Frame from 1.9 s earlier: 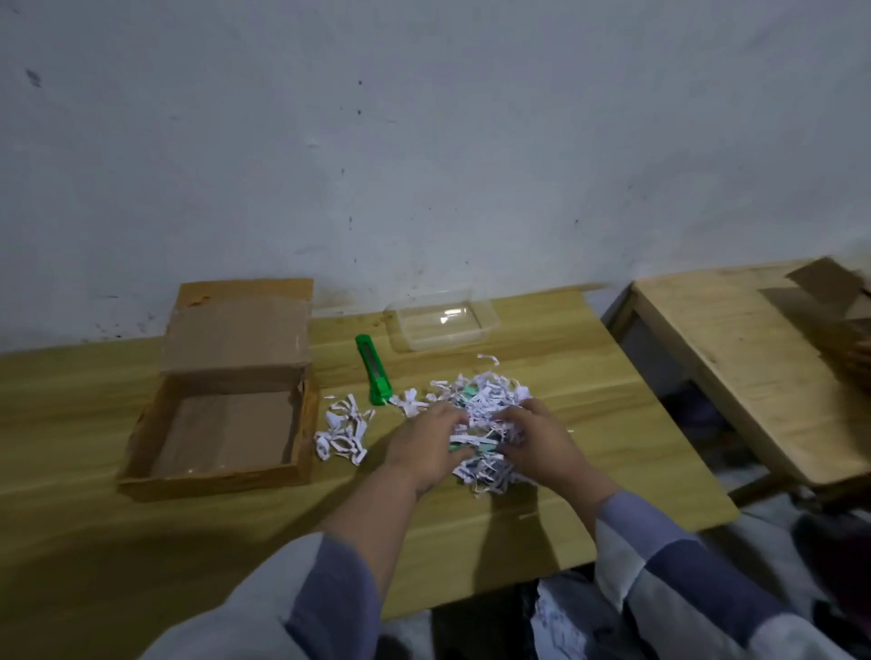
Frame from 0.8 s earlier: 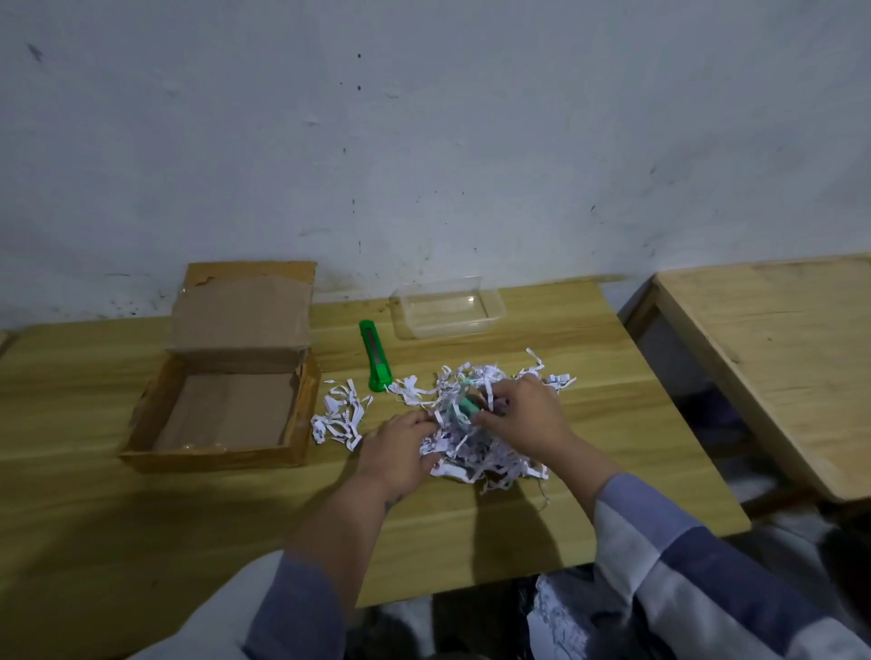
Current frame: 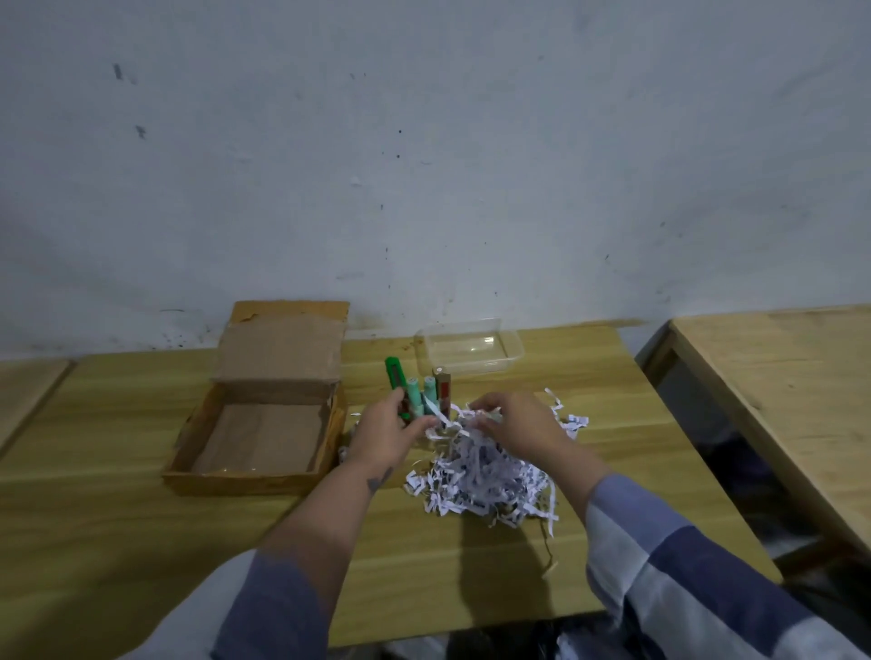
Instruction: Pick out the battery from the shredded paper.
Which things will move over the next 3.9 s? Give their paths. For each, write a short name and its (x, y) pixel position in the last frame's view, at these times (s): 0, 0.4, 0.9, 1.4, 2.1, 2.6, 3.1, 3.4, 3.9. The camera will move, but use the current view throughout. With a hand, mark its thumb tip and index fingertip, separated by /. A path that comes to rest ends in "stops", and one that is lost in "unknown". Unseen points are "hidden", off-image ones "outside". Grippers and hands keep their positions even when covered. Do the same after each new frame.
pile of white shredded paper: (487, 474) (487, 474) (487, 474) (487, 474) (487, 474) (504, 479) (484, 474) (481, 473) (469, 473)
mint green battery pack with red stick: (429, 395) (455, 399) (491, 381) (585, 383) (601, 440) (607, 431) stops
mint green battery pack: (488, 420) (488, 420) (488, 420) (488, 420) hidden hidden hidden (494, 411) (471, 376)
left hand: (438, 415)/(420, 399) (466, 424)/(448, 388) (473, 422)/(454, 394) (453, 441)/(457, 447) (461, 440)/(463, 442) (498, 449)/(497, 432) (448, 471)/(464, 436) (442, 468)/(456, 433) (473, 408)/(465, 372)
right hand: (471, 417)/(473, 405) (464, 383)/(462, 369) (496, 363)/(499, 346) (595, 359)/(603, 355) (608, 413)/(613, 412) (514, 408)/(494, 405) (488, 424)/(502, 419) (481, 420)/(490, 411) (470, 384)/(467, 352)

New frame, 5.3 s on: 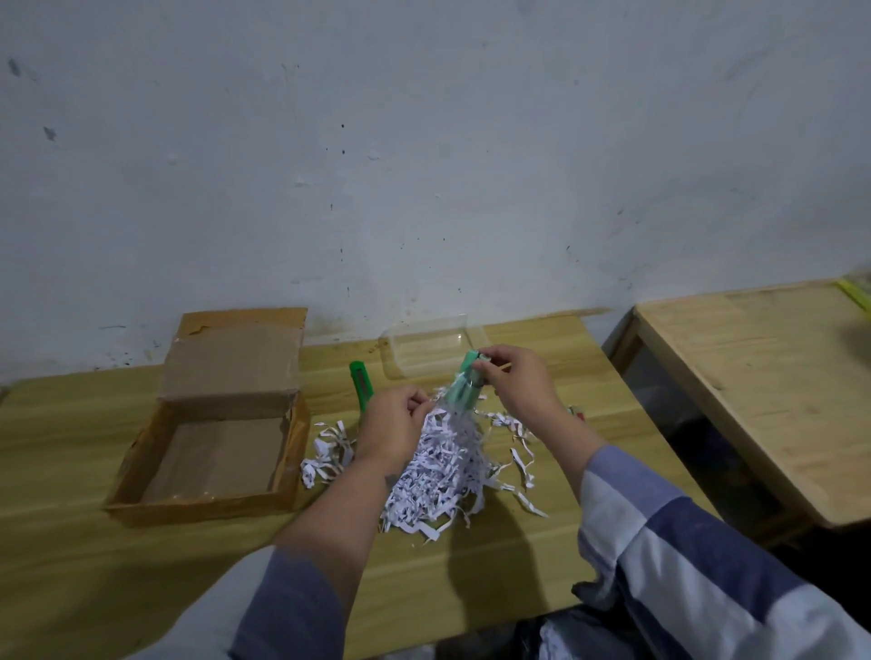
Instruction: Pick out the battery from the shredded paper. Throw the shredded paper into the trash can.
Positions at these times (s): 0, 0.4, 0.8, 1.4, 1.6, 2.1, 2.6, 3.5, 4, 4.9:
pile of white shredded paper: (438, 476) (460, 461) (465, 461) (460, 463) (456, 465) (431, 469) (429, 451) (587, 492) outside outside
mint green battery pack: (465, 381) (537, 374) (557, 371) (544, 369) (547, 378) stops
left hand: (432, 402)/(434, 410) (458, 413)/(458, 387) (464, 453)/(466, 433) (467, 454)/(466, 432) (453, 431)/(449, 404) (430, 503)/(404, 427) (438, 484)/(417, 413) (544, 527)/(574, 475) outside/(749, 658) outside
right hand: (476, 359)/(476, 350) (547, 350)/(548, 345) (570, 349)/(567, 345) (541, 361)/(537, 349) (495, 381)/(493, 377) (436, 491)/(455, 412) (430, 472)/(429, 417) (587, 546)/(596, 507) outside outside

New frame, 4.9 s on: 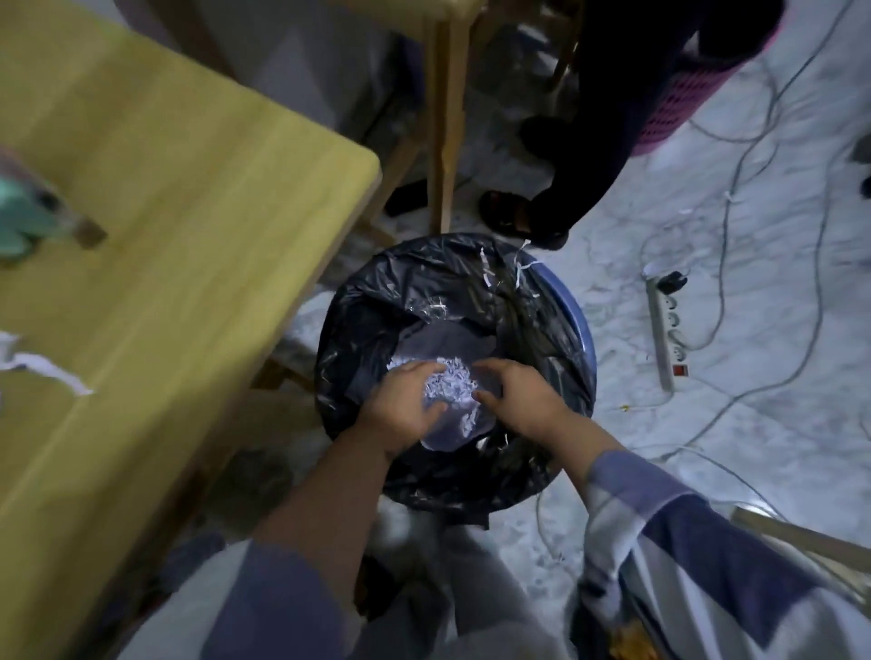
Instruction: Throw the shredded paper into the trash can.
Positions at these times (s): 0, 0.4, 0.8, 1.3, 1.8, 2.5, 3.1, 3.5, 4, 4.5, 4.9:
pile of white shredded paper: (449, 389) (435, 403) stops
left hand: (445, 403)/(443, 364) (407, 452)/(421, 389) outside outside outside outside outside outside outside outside outside
right hand: (473, 392)/(472, 363) (452, 427)/(440, 358) outside outside outside outside outside outside outside outside outside

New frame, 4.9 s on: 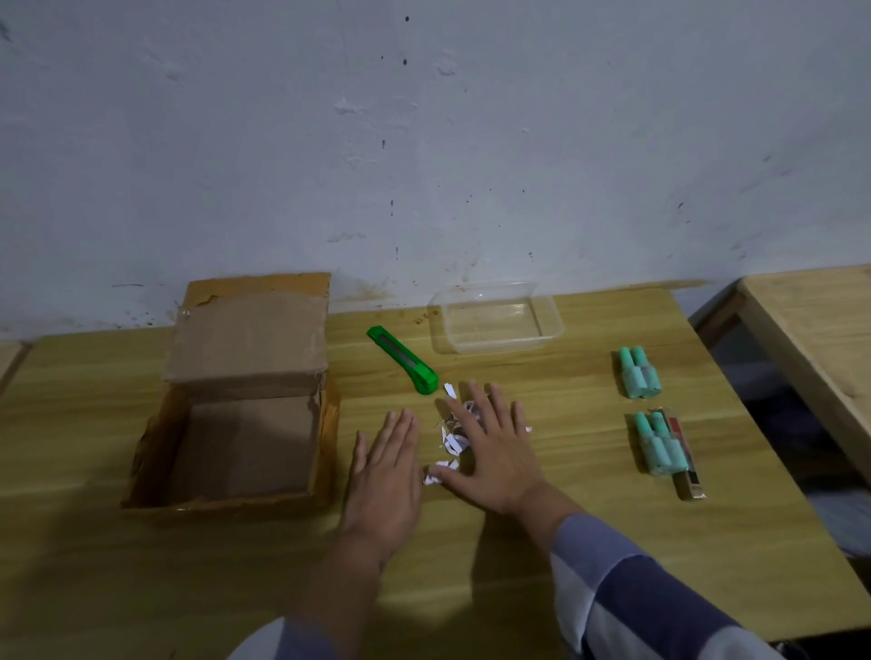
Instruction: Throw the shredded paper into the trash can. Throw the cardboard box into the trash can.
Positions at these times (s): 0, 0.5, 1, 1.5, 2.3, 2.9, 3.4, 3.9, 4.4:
brown cardboard box: (242, 396) (242, 396) (242, 396) (242, 396) (242, 396) (242, 396) (242, 396) (264, 396) (287, 385)
small white paper scraps: (455, 435) (447, 445) (447, 443) (593, 475) outside hidden hidden hidden hidden
left hand: (417, 456)/(413, 411) (419, 452)/(419, 408) (431, 453)/(424, 408) (451, 471)/(449, 426) (550, 556)/(544, 474) (548, 552)/(544, 470) (449, 445)/(464, 427) (197, 397)/(210, 361) (184, 425)/(189, 352)
right hand: (431, 465)/(447, 392) (442, 451)/(439, 443) (452, 456)/(457, 453) (593, 473)/(595, 471) outside (782, 648)/(773, 653) (555, 461)/(558, 460) (304, 367)/(317, 351) (346, 390)/(330, 335)

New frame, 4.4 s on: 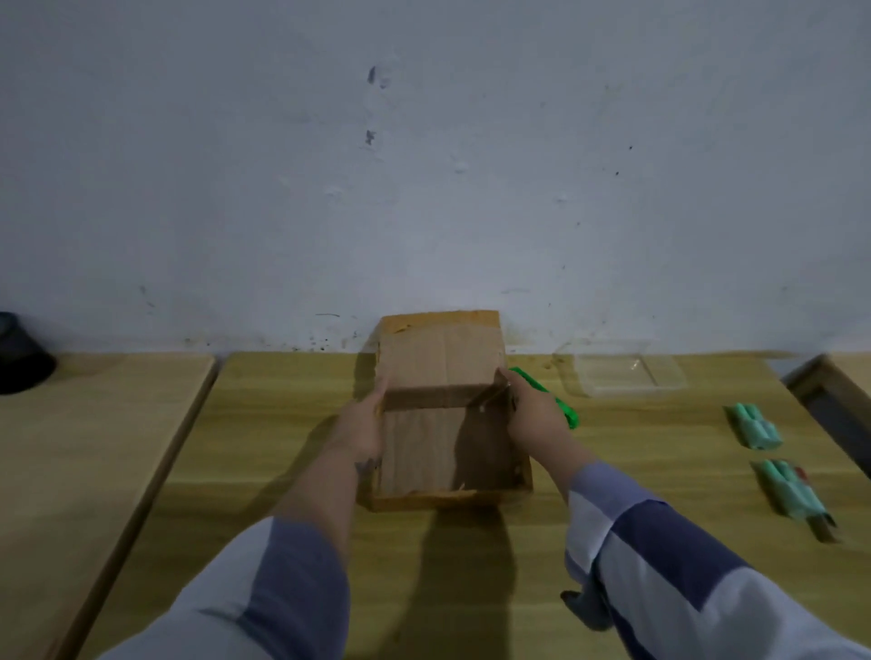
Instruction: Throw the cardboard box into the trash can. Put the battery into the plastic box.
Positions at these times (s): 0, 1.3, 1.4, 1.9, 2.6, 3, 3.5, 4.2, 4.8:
mint green battery pack with red stick: (795, 491) (795, 491) (795, 491) (795, 491) (795, 491) (795, 491) (790, 493) (785, 439) (721, 374)
mint green battery pack: (755, 426) (755, 426) (755, 426) (755, 426) (755, 426) (755, 426) (755, 426) (755, 426) (710, 375)
brown cardboard box: (445, 407) outside outside outside outside outside outside hidden hidden
left hand: (376, 430)/(387, 367) outside outside outside outside outside (717, 458)/(703, 433) (614, 386)/(570, 349) (617, 385)/(571, 349)
right hand: (522, 410)/(503, 364) outside outside outside outside outside (865, 517)/(838, 490) (796, 431)/(778, 428) (709, 392)/(713, 373)

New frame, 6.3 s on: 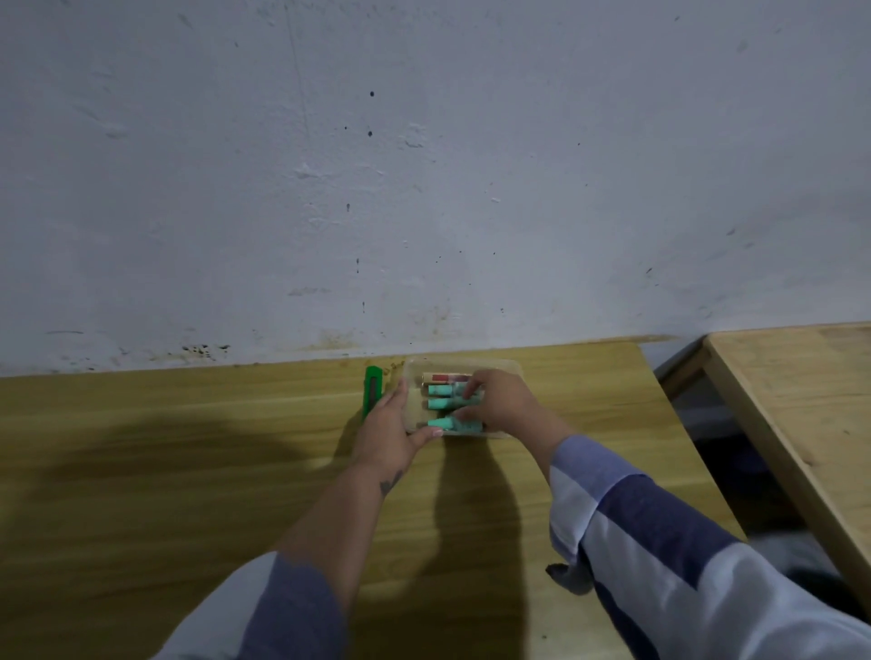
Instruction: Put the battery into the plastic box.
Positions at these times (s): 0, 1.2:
left hand: (441, 425)/(402, 370) (412, 449)/(413, 405)
right hand: (458, 413)/(466, 397) (475, 432)/(461, 410)

